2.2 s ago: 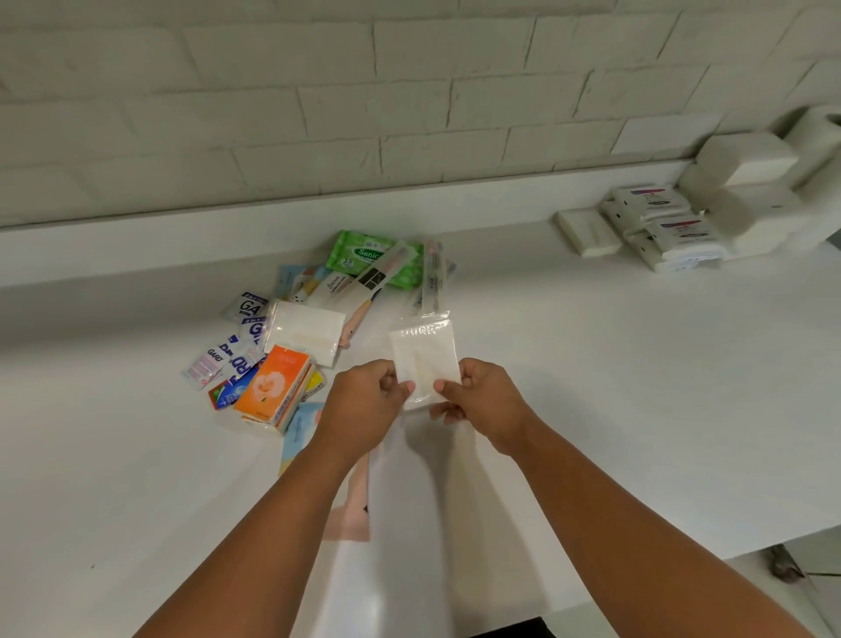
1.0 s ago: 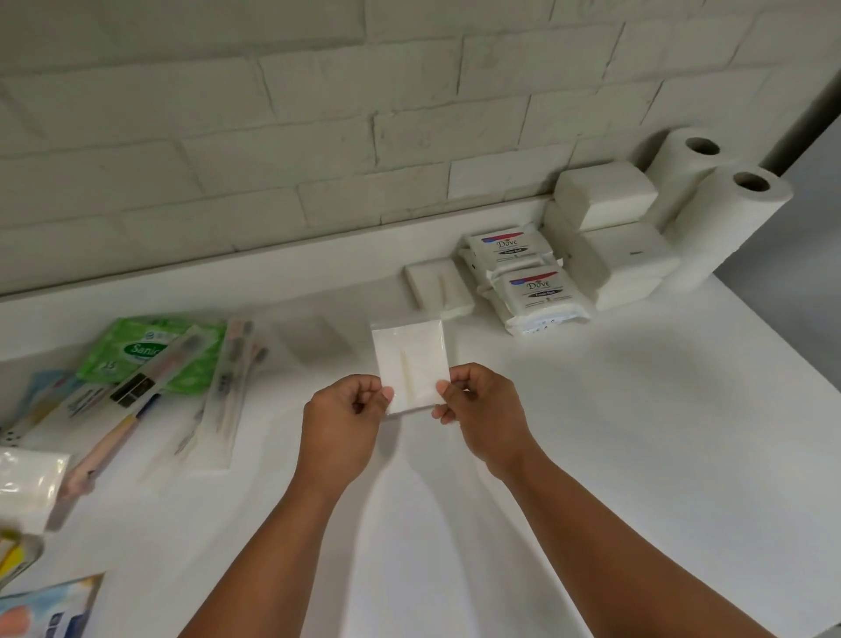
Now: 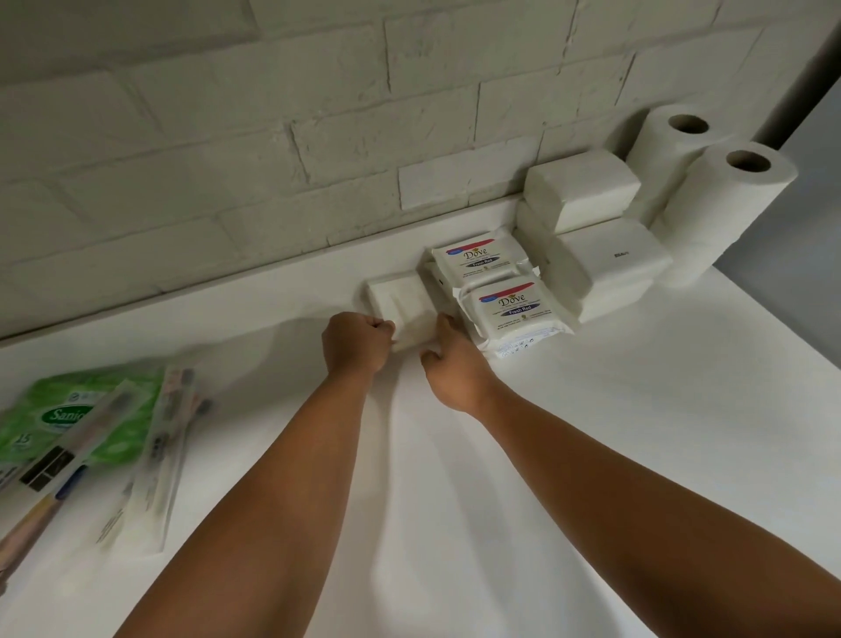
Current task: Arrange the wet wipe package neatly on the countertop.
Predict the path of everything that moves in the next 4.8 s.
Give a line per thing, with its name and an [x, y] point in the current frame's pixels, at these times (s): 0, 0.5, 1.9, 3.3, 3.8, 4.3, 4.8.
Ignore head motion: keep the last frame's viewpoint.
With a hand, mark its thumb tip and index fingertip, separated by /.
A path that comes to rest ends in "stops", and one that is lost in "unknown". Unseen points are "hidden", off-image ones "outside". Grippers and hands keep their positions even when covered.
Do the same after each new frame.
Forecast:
white tissue packet in clear wrap: [402, 306] [376, 313] [403, 308] [403, 308] [403, 308] hidden hidden
white tissue packet in clear wrap: hidden hidden outside [160, 464] [346, 383] [393, 301] [406, 308]
left hand: [389, 322]/[387, 331] [332, 337]/[344, 355] outside [122, 513]/[122, 522] [318, 417]/[315, 428] [374, 319]/[375, 326] [390, 324]/[387, 326]
right hand: [434, 358]/[442, 335] [387, 374]/[405, 321] outside [150, 489]/[158, 491] [361, 386]/[368, 391] [434, 366]/[447, 325] [433, 359]/[442, 324]

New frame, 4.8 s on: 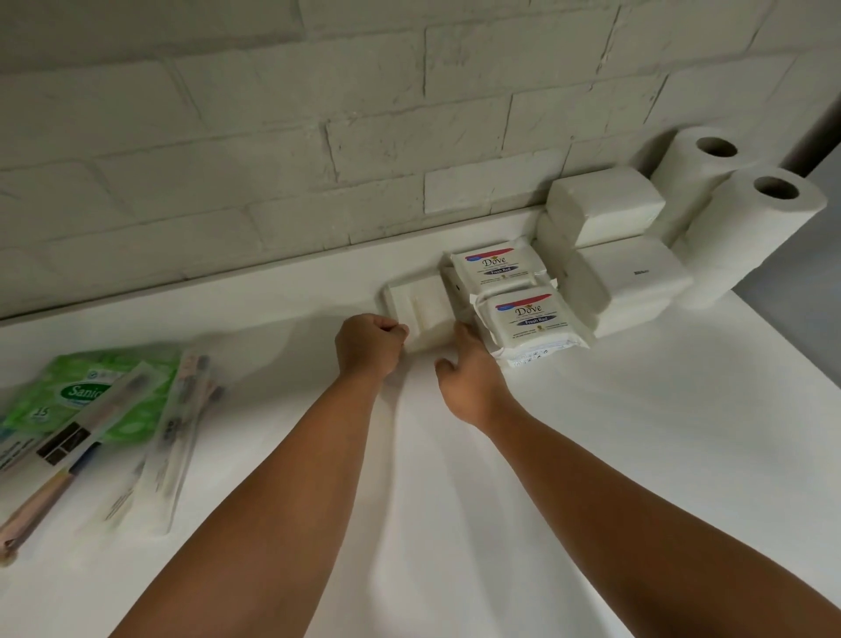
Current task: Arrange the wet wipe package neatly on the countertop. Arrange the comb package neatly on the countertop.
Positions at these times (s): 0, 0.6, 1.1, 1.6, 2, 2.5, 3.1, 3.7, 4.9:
pastel wet wipe pack: outside outside outside outside outside outside outside [294, 499] [322, 332]
left hand: [405, 325]/[402, 328] [398, 322]/[394, 327] [300, 360]/[299, 345] [20, 548]/[25, 517] outside outside outside [265, 577]/[242, 530] [299, 373]/[302, 357]
right hand: [445, 363]/[456, 329] [434, 367]/[457, 333] [353, 382]/[357, 345] [89, 553]/[96, 517] outside outside [169, 595]/[196, 619] [341, 559]/[346, 500] [353, 385]/[352, 346]

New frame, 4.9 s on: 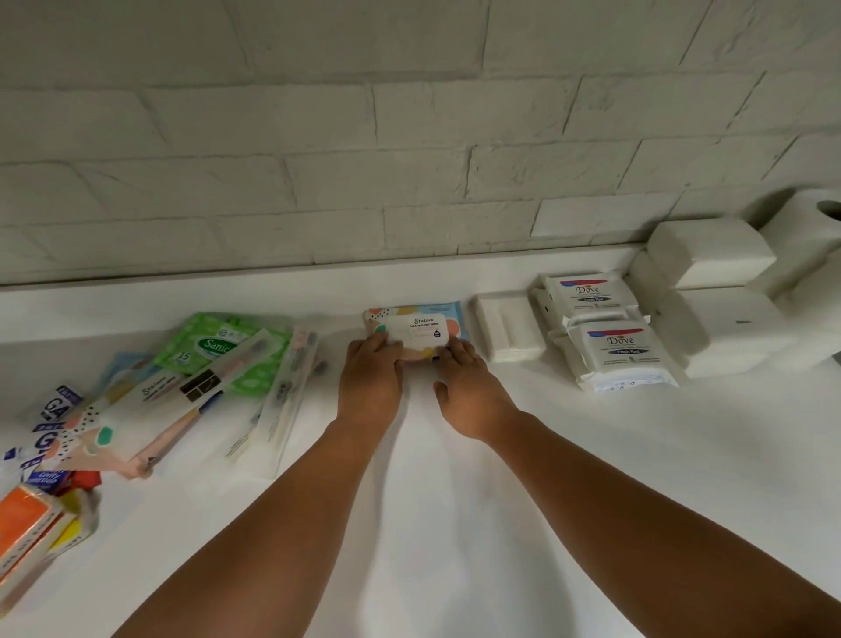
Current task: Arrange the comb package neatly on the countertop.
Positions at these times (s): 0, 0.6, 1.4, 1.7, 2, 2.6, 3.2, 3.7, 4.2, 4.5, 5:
pair of pastel wet wipe packs: [125, 421] [125, 421] [113, 427] [40, 399] [8, 396] [172, 439] [357, 395] [409, 335] [417, 325] [417, 325] [423, 321]
comb package with black label: [198, 387] [198, 387] [167, 378] [140, 386] [130, 399] [141, 392] stops
left hand: [395, 362]/[398, 349] [213, 380]/[216, 366] [100, 412]/[76, 435] [9, 404]/[2, 416] outside [128, 441]/[127, 414] [323, 411]/[321, 408] [370, 343]/[374, 352] [381, 331]/[376, 320] [379, 326]/[376, 317] [332, 327]/[326, 319]
right hand: [440, 382]/[441, 347] [281, 387]/[282, 369] [118, 422]/[144, 418] [77, 434]/[112, 418] [73, 430]/[106, 405] [195, 397]/[212, 426] [396, 372]/[390, 381] [464, 346]/[452, 324] [462, 358]/[457, 342] [455, 357]/[450, 333] [373, 351]/[382, 331]

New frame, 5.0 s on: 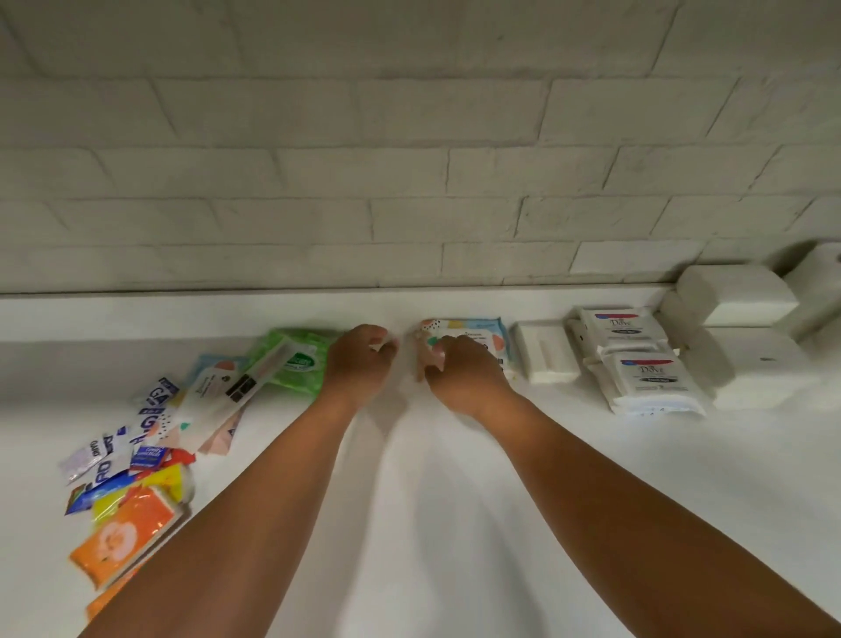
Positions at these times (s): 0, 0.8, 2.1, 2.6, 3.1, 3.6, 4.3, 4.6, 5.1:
pastel wet wipe pack: [208, 397] [203, 389] [165, 375] [185, 352] [344, 375] [453, 353] [460, 337] stops
comb package with black label: [240, 389] [229, 383] [225, 391] [223, 404] stops
green Sanicare wipes pack: [297, 360] [297, 360] [297, 360] [297, 360] [297, 360] [297, 360] [297, 360] [297, 360] [299, 378]
left hand: [394, 341]/[387, 334] [189, 401]/[167, 386] [133, 360]/[138, 375] [147, 333]/[149, 337] [322, 346]/[319, 343] [405, 361]/[413, 363] [418, 333]/[415, 327] [365, 333]/[356, 320] [332, 380]/[320, 359]
right hand: [429, 363]/[434, 348] [195, 409]/[213, 398] [173, 420]/[192, 407] [190, 358]/[233, 319] [361, 348]/[378, 356] [495, 338]/[486, 348] [503, 358]/[503, 339] [445, 349]/[445, 329] [329, 410]/[339, 378]

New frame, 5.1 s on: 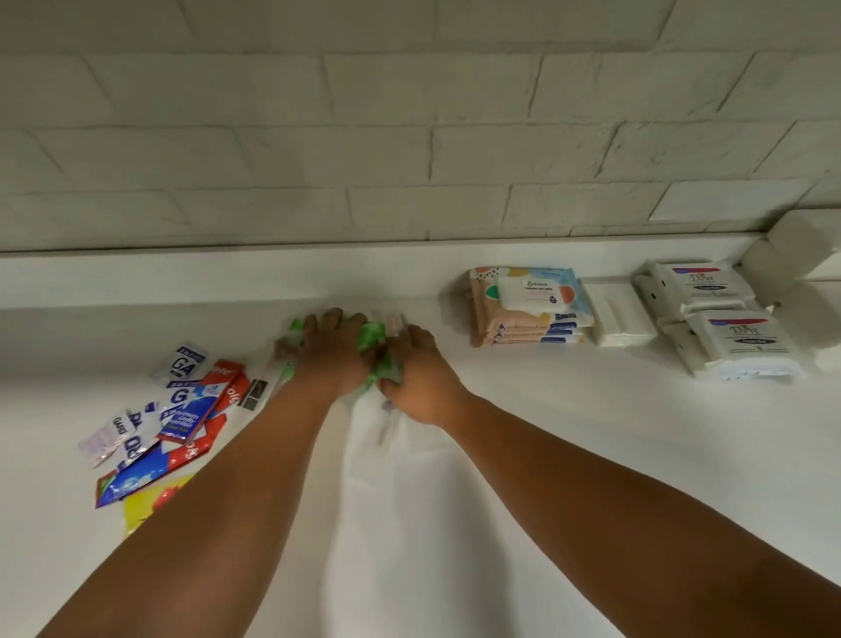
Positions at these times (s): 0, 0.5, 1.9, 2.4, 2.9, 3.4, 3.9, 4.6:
toothbrush in clear sleeve: [393, 355] [303, 408] [257, 521] [377, 501] [430, 411] [442, 351] stops
comb package with black label: [254, 395] [156, 459] [25, 529] stops
green Sanicare wipes pack: [344, 345] [258, 408] [102, 500] stops
green Sanicare wipes pack: [374, 345] [292, 429] [186, 475] stops
left hand: [382, 346]/[363, 323] [276, 420]/[268, 382] [235, 574]/[229, 592] [371, 528]/[345, 563] [432, 441]/[431, 457] [444, 373]/[442, 383] [437, 364]/[429, 365] [298, 488]/[298, 476]
right hand: [383, 379]/[390, 344] [285, 464]/[299, 405] [269, 546]/[270, 560] [408, 534]/[375, 526] [438, 486]/[445, 436] [451, 421]/[454, 380] [452, 411]/[452, 375] [315, 543]/[326, 515]

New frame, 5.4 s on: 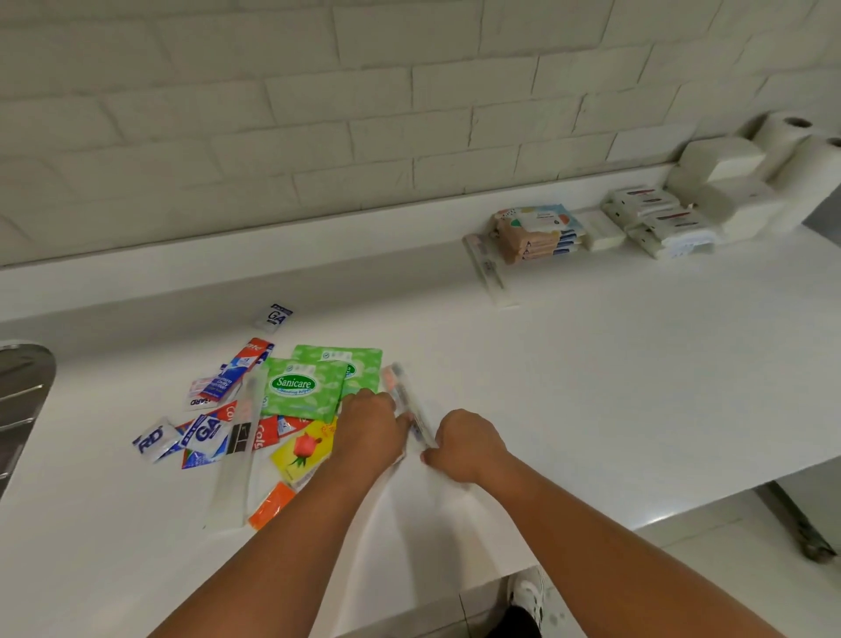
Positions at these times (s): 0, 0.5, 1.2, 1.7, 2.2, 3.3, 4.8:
toothbrush in clear sleeve: [410, 414] [437, 379] [467, 294] [472, 274] stops
comb package with black label: [238, 438] [238, 438] [238, 438] [238, 438] [238, 438] [253, 432] [389, 356]
left hand: [410, 408]/[389, 410] [435, 379]/[416, 403] [474, 295]/[468, 301] [478, 270]/[472, 277] [479, 262]/[458, 263] [239, 433]/[226, 421] [391, 369]/[390, 373]
right hand: [421, 452]/[445, 445] [437, 404]/[468, 408] [511, 309]/[510, 292] [504, 302]/[499, 282] [507, 294]/[502, 276] [256, 437]/[261, 441] [391, 341]/[387, 346]

